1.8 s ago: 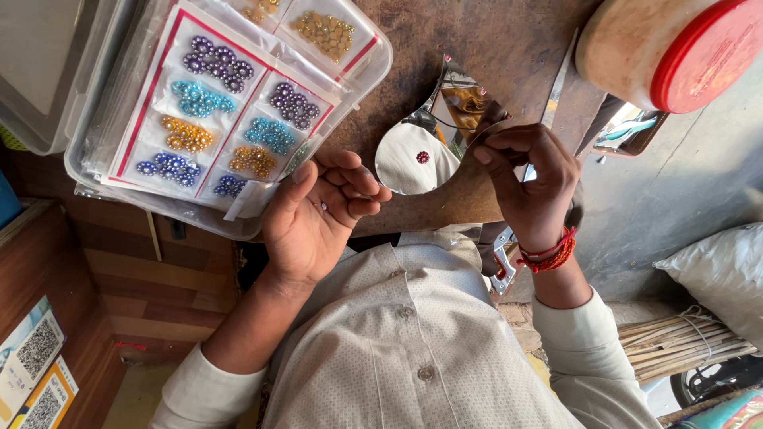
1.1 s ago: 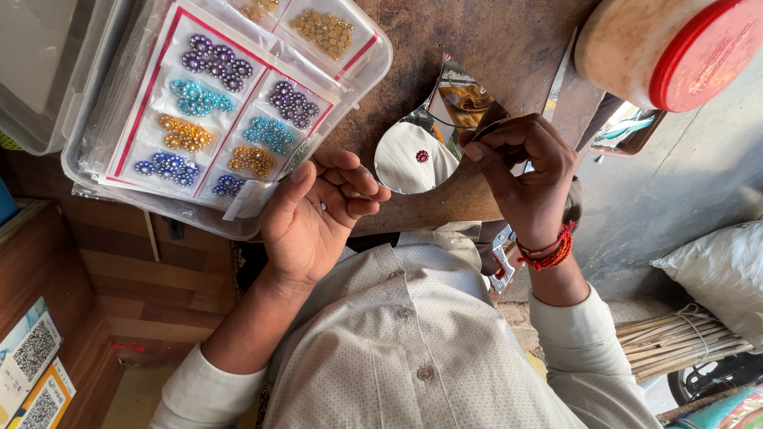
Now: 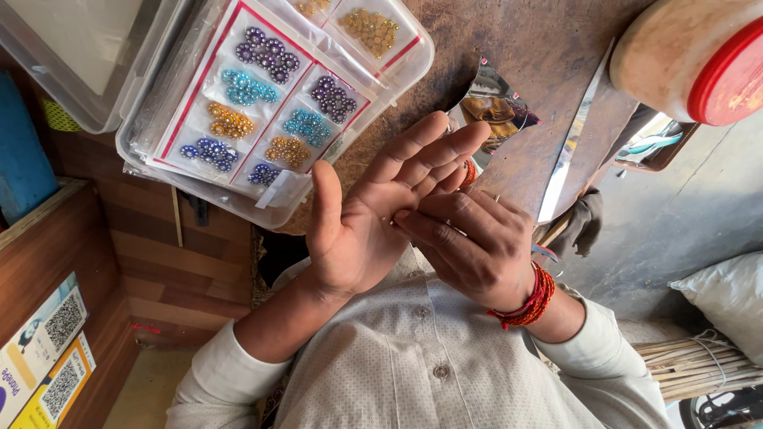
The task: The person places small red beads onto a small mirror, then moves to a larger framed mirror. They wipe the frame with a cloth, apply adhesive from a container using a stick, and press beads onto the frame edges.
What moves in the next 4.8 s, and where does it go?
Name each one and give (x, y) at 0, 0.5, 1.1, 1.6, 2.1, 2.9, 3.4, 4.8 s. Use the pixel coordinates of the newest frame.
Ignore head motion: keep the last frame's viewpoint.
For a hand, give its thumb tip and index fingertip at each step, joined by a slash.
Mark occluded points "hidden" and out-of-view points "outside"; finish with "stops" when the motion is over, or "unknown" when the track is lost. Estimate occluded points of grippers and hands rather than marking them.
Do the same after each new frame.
bunch of tiny red beads: (386, 223) (383, 218) (380, 229) (355, 225) (334, 223) (334, 220) (333, 220) hidden
left hand: (308, 163)/(436, 124) (338, 160)/(436, 153) (366, 182)/(451, 170) (339, 173)/(413, 179) (317, 174)/(378, 182) (321, 172)/(376, 178) (320, 172)/(376, 179) (304, 172)/(408, 141)
right hand: (408, 231)/(405, 215) (421, 212)/(432, 203) (456, 179)/(467, 174) (472, 150)/(474, 145) (447, 118)/(442, 110) (439, 107)/(446, 96) (434, 109)/(450, 109) (369, 232)/(377, 219)

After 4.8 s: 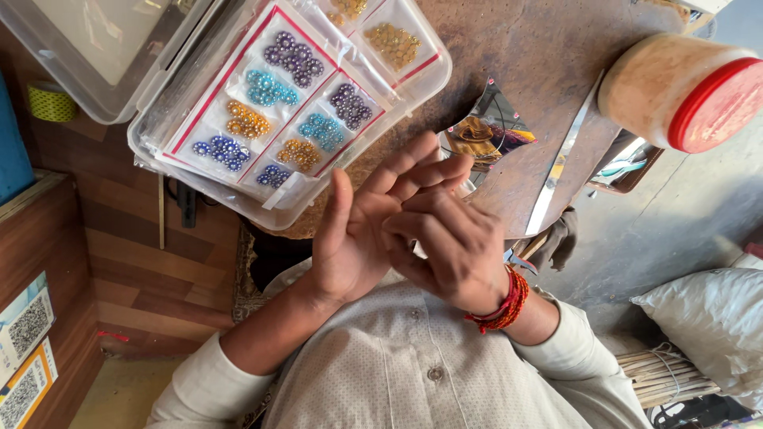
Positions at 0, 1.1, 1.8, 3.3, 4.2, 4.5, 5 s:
bunch of tiny red beads: hidden hidden (417, 229) hidden (424, 222) (440, 233) (462, 235)
left hand: (334, 174)/(431, 150) (417, 240)/(445, 234) (441, 202)/(465, 173) (452, 190)/(474, 167) (444, 192)/(468, 171) (409, 177)/(489, 176) (396, 166)/(505, 147)
right hand: (388, 235)/(400, 223) (475, 235)/(487, 232) (551, 165)/(558, 165) (551, 148)/(564, 145) (558, 150)/(567, 149) (543, 204)/(551, 199) (457, 243)/(459, 230)

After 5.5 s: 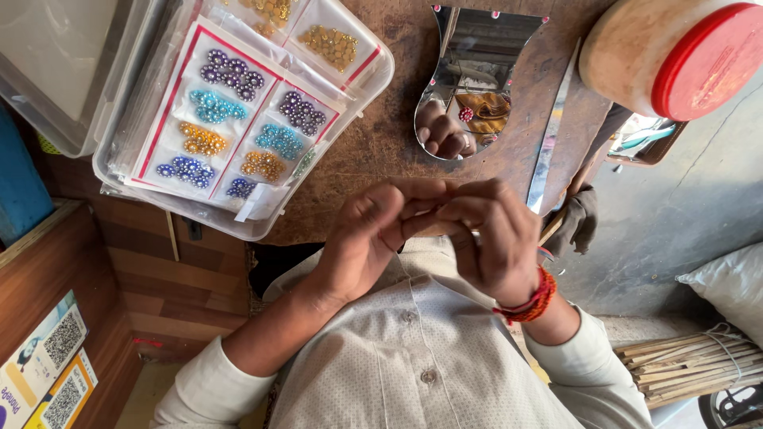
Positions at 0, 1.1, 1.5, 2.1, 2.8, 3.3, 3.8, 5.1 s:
tiny red bead: hidden (469, 179) (460, 159) stops
left hand: (384, 187)/(443, 186) (389, 201)/(423, 178) (388, 192)/(424, 173) (384, 189)/(423, 173) (369, 183)/(422, 173) (318, 174)/(416, 165) (315, 175)/(417, 164) (388, 217)/(437, 188)
right hand: (432, 213)/(443, 207) (469, 179)/(478, 176) (467, 159)/(475, 157) (465, 160)/(480, 158) (500, 165)/(508, 161) (398, 243)/(397, 230) (386, 243)/(390, 233) (439, 193)/(451, 189)

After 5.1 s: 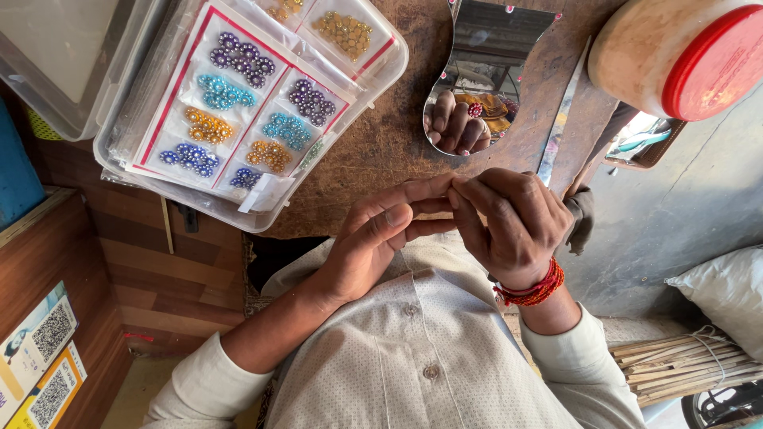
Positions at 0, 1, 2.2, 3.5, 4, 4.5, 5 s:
left hand: (401, 208)/(449, 181) (376, 184)/(412, 152) (381, 172)/(417, 137) (382, 176)/(416, 140) (360, 182)/(396, 148) stops
right hand: (451, 186)/(464, 182) (428, 147)/(431, 140) (427, 138)/(434, 127) (445, 164)/(426, 136) (441, 159)/(427, 137) (431, 185)/(414, 162) (432, 175)/(417, 143)

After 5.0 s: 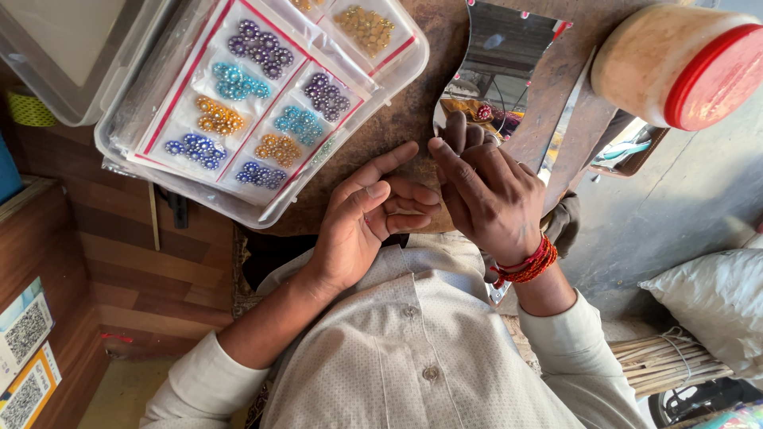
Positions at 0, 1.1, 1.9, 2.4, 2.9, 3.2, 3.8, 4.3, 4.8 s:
small clear plastic packet: hidden hidden hidden hidden (493, 242) (493, 238) (491, 212) (483, 203) (481, 207)
left hand: (377, 182)/(411, 149) (373, 181)/(407, 146) (372, 188)/(414, 162) (378, 166)/(461, 155) (437, 193)/(475, 176) (443, 205)/(473, 180) (473, 201)/(482, 194) (459, 198)/(460, 188) (467, 222)/(464, 181)
right hand: (446, 175)/(436, 142) (437, 197)/(434, 150) (459, 216)/(454, 168) (512, 231)/(525, 199) (500, 243)/(499, 221) (503, 234)/(508, 224) (480, 225)/(514, 192) (493, 212)/(516, 191) (501, 208)/(515, 175)

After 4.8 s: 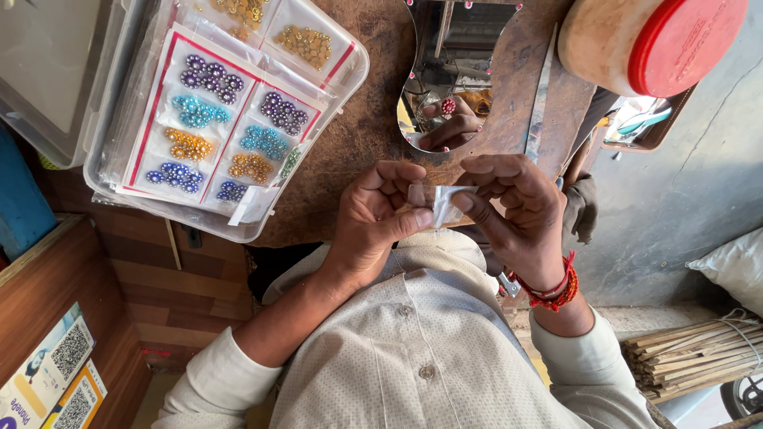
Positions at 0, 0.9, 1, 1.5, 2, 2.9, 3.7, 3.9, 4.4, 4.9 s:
small clear plastic packet: (439, 203) (431, 210) (430, 210) (429, 203) (415, 218) (421, 210) (428, 227) (426, 227) (423, 226) (424, 217)
left hand: (425, 219)/(419, 179) (416, 213)/(411, 194) (416, 213)/(409, 195) (328, 187)/(352, 167) (323, 241)/(451, 193) (357, 329)/(471, 213) (389, 309)/(475, 168) (388, 307)/(473, 166) (388, 305)/(465, 170) (427, 254)/(426, 145)
right hand: (460, 201)/(469, 167) (443, 207)/(441, 197) (444, 208)/(442, 199) (454, 197)/(449, 188) (438, 204)/(431, 200) (456, 202)/(428, 187) (446, 205)/(438, 201) (445, 206)/(437, 201) (444, 208)/(433, 201) (453, 201)/(444, 191)

